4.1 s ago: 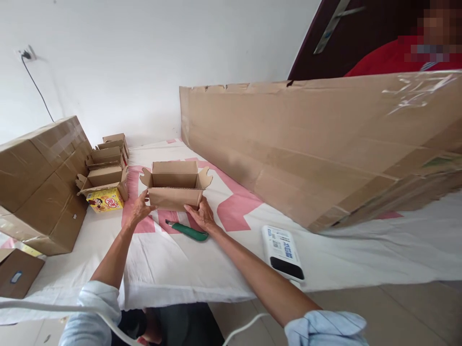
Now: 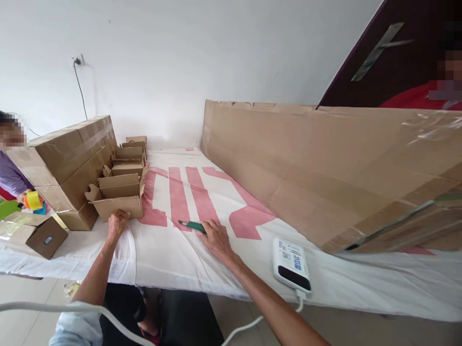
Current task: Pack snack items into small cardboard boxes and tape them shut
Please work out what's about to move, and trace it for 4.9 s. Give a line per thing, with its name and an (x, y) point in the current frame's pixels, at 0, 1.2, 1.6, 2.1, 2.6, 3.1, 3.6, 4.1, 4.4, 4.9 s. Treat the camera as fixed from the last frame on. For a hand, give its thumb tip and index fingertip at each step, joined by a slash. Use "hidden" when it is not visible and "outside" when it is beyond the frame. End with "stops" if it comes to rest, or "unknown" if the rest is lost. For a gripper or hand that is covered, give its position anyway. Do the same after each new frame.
small cardboard box with clear tape: (33, 235) (33, 235) (33, 235) (33, 235) (33, 235) (33, 241) (38, 242) (61, 240) (75, 240) (125, 243)
left hand: (128, 213)/(127, 218) (125, 205)/(124, 209) (127, 207)/(125, 208) (133, 215)/(130, 211) (97, 235)/(97, 230) (44, 240)/(37, 235) (30, 228)/(17, 231) unknown
right hand: (199, 230)/(198, 226) (198, 230)/(199, 229) (199, 231)/(199, 230) (199, 233)/(200, 233) (200, 236)/(202, 235) (199, 235)/(201, 233) (199, 234)/(200, 232) (199, 232)/(199, 229) (198, 231)/(199, 229) (197, 230)/(201, 232)

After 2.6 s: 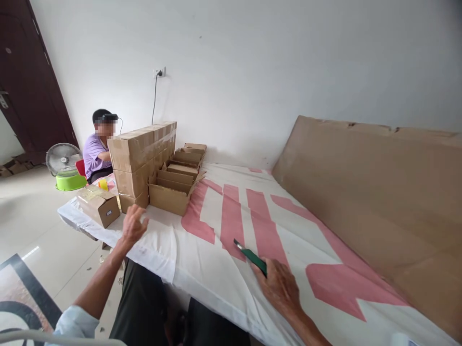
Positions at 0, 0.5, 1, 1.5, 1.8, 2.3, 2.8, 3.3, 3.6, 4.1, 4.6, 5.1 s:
green utility knife: (253, 259) (252, 256) (251, 254) (252, 252) (252, 252) (253, 251) (253, 252) (239, 242) (226, 243) (231, 239) (196, 239) (184, 233)
small cardboard box with clear tape: (99, 205) (100, 203) (102, 205) (118, 211) (128, 214) (173, 233) (183, 238) (185, 238) (186, 240) (188, 243) (185, 246) (185, 247)
left hand: (146, 217)/(147, 213) (106, 205)/(102, 200) (101, 193)/(92, 192) unknown
right hand: (254, 263)/(257, 264) (253, 261)/(256, 261) (253, 261)/(255, 259) (254, 258)/(255, 256) (253, 257)/(255, 255) (252, 255)/(257, 260) (253, 255)/(257, 259) (236, 244)/(236, 248) (223, 246)/(223, 250) (231, 243)/(228, 243) (200, 242)/(198, 245) (189, 235)/(185, 237)

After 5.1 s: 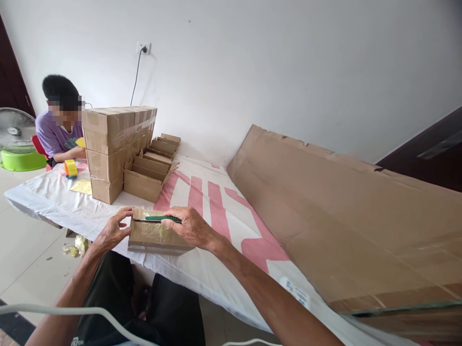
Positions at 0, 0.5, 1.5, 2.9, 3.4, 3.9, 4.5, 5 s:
green utility knife: (159, 219) (156, 217) (215, 216) (217, 242) stops
small cardboard box with clear tape: (157, 232) (157, 231) (159, 230) (156, 220) (155, 220) (156, 221) (158, 225) (159, 237)
left hand: (136, 227)/(139, 217) (135, 227)/(140, 217) (137, 222)/(138, 207) (144, 219)/(139, 202) (143, 215)/(139, 204) (128, 214)/(128, 212) (141, 240)/(136, 226) (140, 254)/(134, 250)
right hand: (163, 220)/(159, 223) (160, 218)/(156, 220) (215, 217)/(213, 222) (170, 225)/(174, 213) (171, 221)/(172, 211) (195, 218)/(187, 215) (185, 225)/(182, 228) (173, 237)/(169, 235)

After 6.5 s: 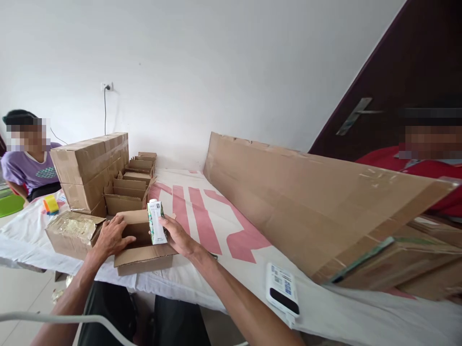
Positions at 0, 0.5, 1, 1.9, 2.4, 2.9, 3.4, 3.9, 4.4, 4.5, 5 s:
small green and white drink carton: (157, 222) (154, 217) (152, 199) (153, 203) (151, 203) (152, 203) (152, 203) (154, 203) (164, 206) (174, 204) (202, 217)
left hand: (135, 236)/(131, 228) (160, 237)/(156, 215) (155, 219)/(155, 203) (152, 222)/(154, 202) (151, 219)/(149, 204) unknown
right hand: (156, 218)/(150, 220) (153, 217)/(146, 207) (150, 210)/(148, 195) (151, 216)/(148, 199) stops

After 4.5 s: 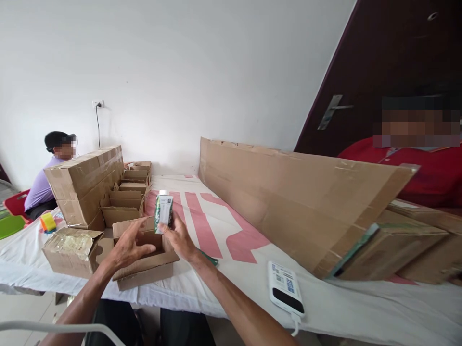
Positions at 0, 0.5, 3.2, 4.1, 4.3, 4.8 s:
small cardboard box with clear tape: (144, 255) (145, 255) (166, 272) (178, 252) stops
small green and white drink carton: (164, 211) (193, 224) (129, 229) (127, 227) (126, 226) (132, 216)
left hand: (153, 249)/(149, 221) (130, 290)/(149, 272) (125, 234)/(126, 225) (127, 231)/(130, 225) (126, 229)/(129, 223) (131, 218)/(132, 213)
right hand: (159, 222)/(160, 209) (188, 231)/(189, 222) (189, 230)/(176, 238) (207, 234)/(205, 250) (210, 237)/(206, 254) (208, 237)/(207, 256)

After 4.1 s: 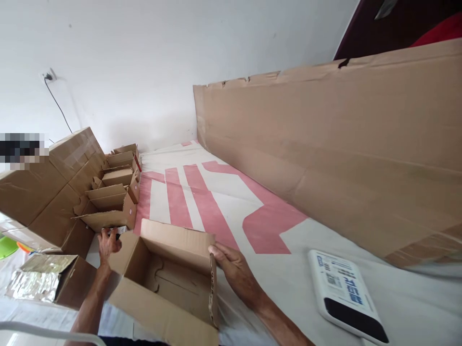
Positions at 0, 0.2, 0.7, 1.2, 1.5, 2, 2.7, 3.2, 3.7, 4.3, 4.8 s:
small cardboard box with clear tape: (167, 284) (170, 277) (170, 275) (168, 277) (168, 281) (161, 261) (110, 230) (102, 233) (103, 237) stops
small green and white drink carton: (118, 232) (118, 229) (123, 215) (122, 215) (117, 217) (117, 217) hidden hidden hidden hidden hidden
left hand: (116, 239)/(119, 230) (116, 237)/(118, 227) (120, 220)/(121, 213) (121, 219)/(122, 212) (112, 217)/(113, 214) (141, 281)/(151, 277) (100, 233)/(108, 228) (94, 241)/(96, 230) (90, 241)/(97, 237) (96, 236)/(97, 233) (96, 238)/(96, 231)
right hand: (207, 245)/(208, 263) (212, 244)/(211, 264) (209, 246)/(212, 269) (207, 249)/(211, 270) (207, 247)/(206, 266) (197, 241)/(191, 245) (207, 255)/(202, 246) (208, 255)/(202, 246) (209, 257)/(205, 251) stops

